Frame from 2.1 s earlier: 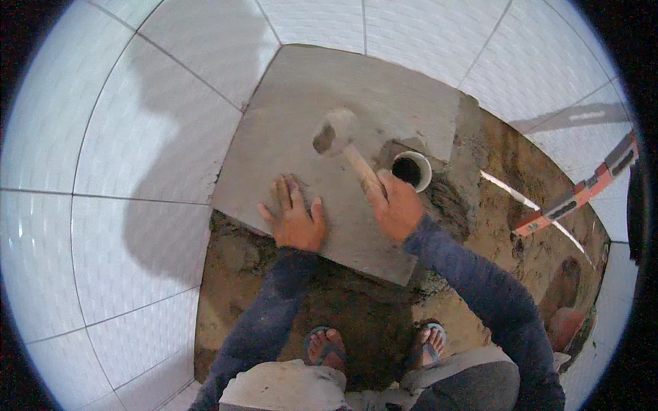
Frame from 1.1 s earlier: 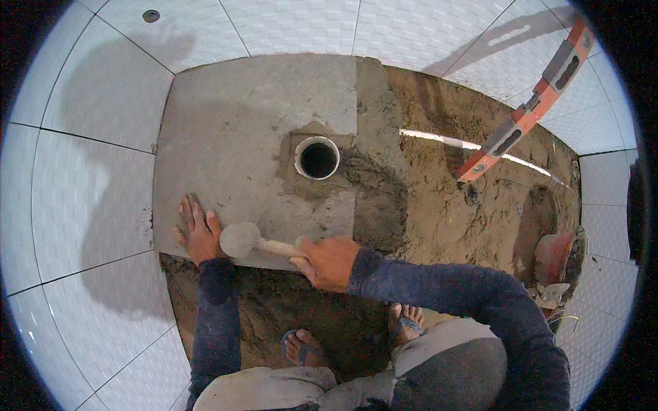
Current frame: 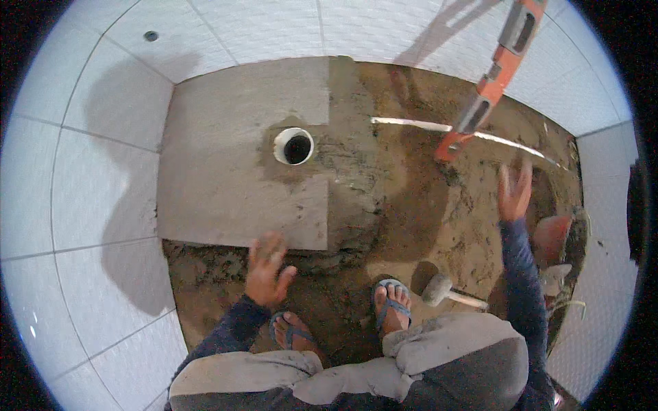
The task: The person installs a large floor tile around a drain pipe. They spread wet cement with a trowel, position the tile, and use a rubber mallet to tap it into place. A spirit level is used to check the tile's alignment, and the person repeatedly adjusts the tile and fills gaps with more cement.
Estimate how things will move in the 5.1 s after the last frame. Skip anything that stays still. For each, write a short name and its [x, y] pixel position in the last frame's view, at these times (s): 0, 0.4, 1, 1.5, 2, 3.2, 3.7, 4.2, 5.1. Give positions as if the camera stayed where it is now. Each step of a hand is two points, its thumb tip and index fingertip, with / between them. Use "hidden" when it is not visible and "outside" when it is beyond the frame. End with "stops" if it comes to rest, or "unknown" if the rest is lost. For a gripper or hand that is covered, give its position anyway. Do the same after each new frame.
orange and grey spirit level: [496, 80] [500, 93] [202, 142] [170, 159] [176, 155] [201, 110] [263, 75] [261, 85] [250, 84]
left hand: [291, 269]/[283, 243] [284, 290]/[287, 262] [221, 234]/[200, 223] [175, 224]/[163, 222] [180, 219]/[156, 213] [178, 146]/[169, 141] [230, 86]/[228, 70] [231, 97]/[230, 77] [220, 90]/[216, 72]
right hand: [503, 171]/[523, 158] [480, 90]/[489, 87] [281, 253]/[279, 197] [358, 305]/[351, 282] [359, 303]/[354, 287] [359, 299]/[355, 290] [357, 299]/[355, 289] [361, 300]/[356, 292] [361, 291]/[360, 284]

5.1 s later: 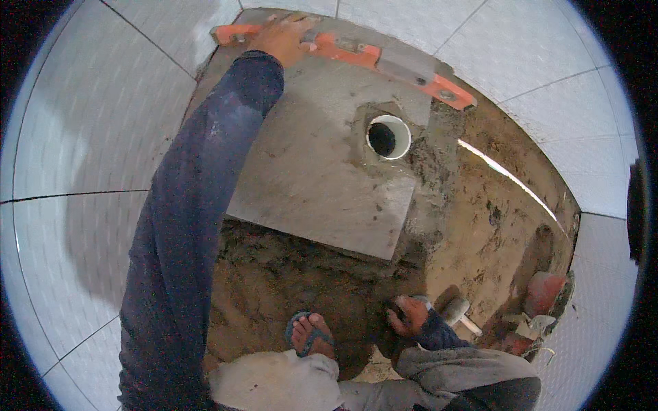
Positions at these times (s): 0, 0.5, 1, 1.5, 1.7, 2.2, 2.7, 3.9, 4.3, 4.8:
orange and grey spirit level: [352, 51] [493, 73] [590, 229] [603, 225] [598, 224] [608, 228] stops
pointed steel trowel: [528, 325] [528, 325] [528, 325] [528, 325] [528, 325] [528, 325] [544, 321] [461, 275] [449, 264] [478, 186]
left hand: [307, 41]/[313, 18] [417, 96]/[399, 59] [484, 262]/[491, 228] [251, 274]/[243, 248] [230, 288]/[228, 259] [207, 192]/[215, 157] [359, 206]/[342, 169] [361, 200]/[342, 165] [361, 198]/[346, 163] [359, 195]/[345, 160]
right hand: [393, 313]/[395, 307] [488, 232]/[528, 198] [587, 198]/[604, 194] [604, 203]/[605, 206] [596, 199]/[604, 203] [548, 331]/[548, 332] [522, 324]/[530, 319] [482, 281]/[475, 270] [482, 266]/[478, 256] [508, 206]/[505, 184]

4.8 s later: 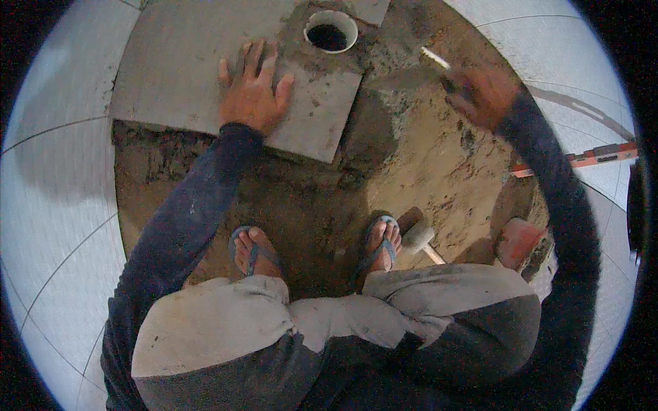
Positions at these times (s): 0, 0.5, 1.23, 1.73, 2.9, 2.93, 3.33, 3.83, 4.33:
pointed steel trowel: [424, 78] [389, 165] [399, 161] [518, 287] [437, 111] [434, 111] [448, 116] [433, 102] [412, 97]
left hand: [287, 75]/[274, 45] [281, 75]/[268, 47] [279, 75]/[267, 48] [252, 66]/[243, 41] [291, 101]/[278, 67] [291, 101]/[279, 67] [292, 99]/[279, 68] [292, 100]/[278, 68] [293, 95]/[280, 63]
right hand: [458, 101]/[455, 78] [381, 176]/[377, 180] [381, 200]/[374, 186] [490, 292]/[481, 284] [430, 141]/[416, 138] [429, 142]/[413, 141] [434, 140]/[441, 136] [427, 137]/[438, 127] [406, 124]/[405, 123]

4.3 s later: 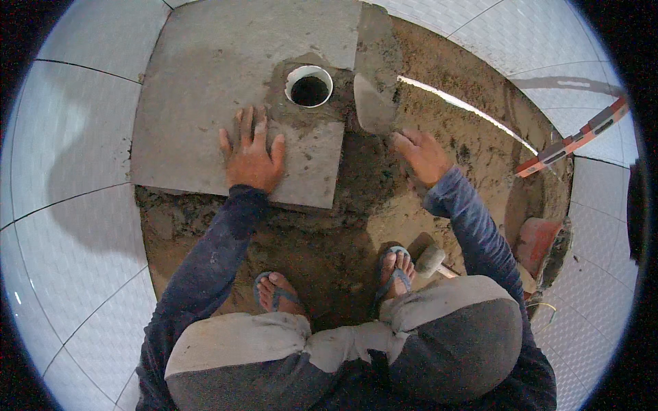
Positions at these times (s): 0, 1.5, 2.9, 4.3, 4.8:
pointed steel trowel: [380, 117] [382, 44] [380, 39] [375, 87] [388, 132]
right hand: [384, 144]/[387, 143] [400, 33]/[381, 42] [391, 35]/[381, 33] [377, 95]/[364, 106] [388, 155]/[387, 144]

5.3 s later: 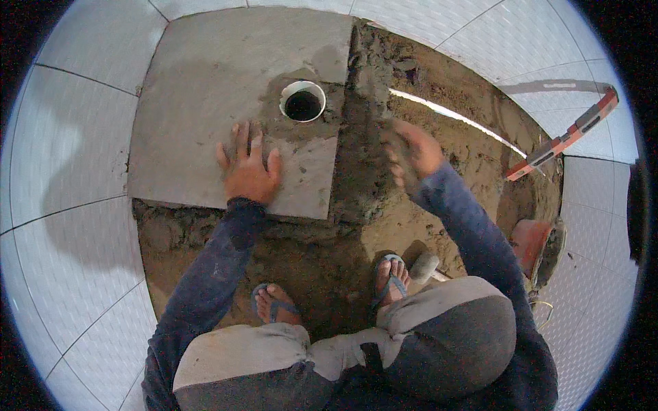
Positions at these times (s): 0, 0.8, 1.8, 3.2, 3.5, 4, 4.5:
pointed steel trowel: [382, 127] [394, 102] [387, 52] [370, 44] [370, 55] [362, 78] [347, 137]
right hand: [400, 128]/[386, 138] [405, 125]/[410, 115] [391, 74]/[397, 69] [383, 40]/[372, 46] [386, 49]/[374, 55] [376, 75]/[365, 85] [366, 134]/[356, 143]

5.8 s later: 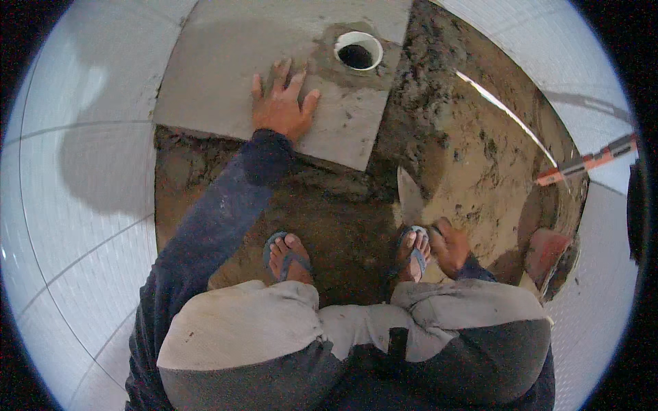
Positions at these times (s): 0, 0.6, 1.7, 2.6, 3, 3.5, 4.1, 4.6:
pointed steel trowel: [414, 208] [401, 189] [339, 182] [278, 152] [227, 147] [201, 129] [238, 216] [238, 216]
left hand: [308, 91]/[294, 67] [245, 79]/[227, 60] [236, 77]/[220, 61] [175, 181]/[170, 174] [169, 188]/[162, 181] [168, 187]/[163, 179] [183, 125]/[178, 116] [330, 204]/[333, 174]
right hand: [429, 241]/[430, 223] [413, 223]/[419, 206] [366, 215]/[366, 198] [285, 171]/[289, 157] [239, 168]/[243, 154] [213, 154]/[219, 137] [362, 173]/[370, 165] [470, 238]/[472, 234]

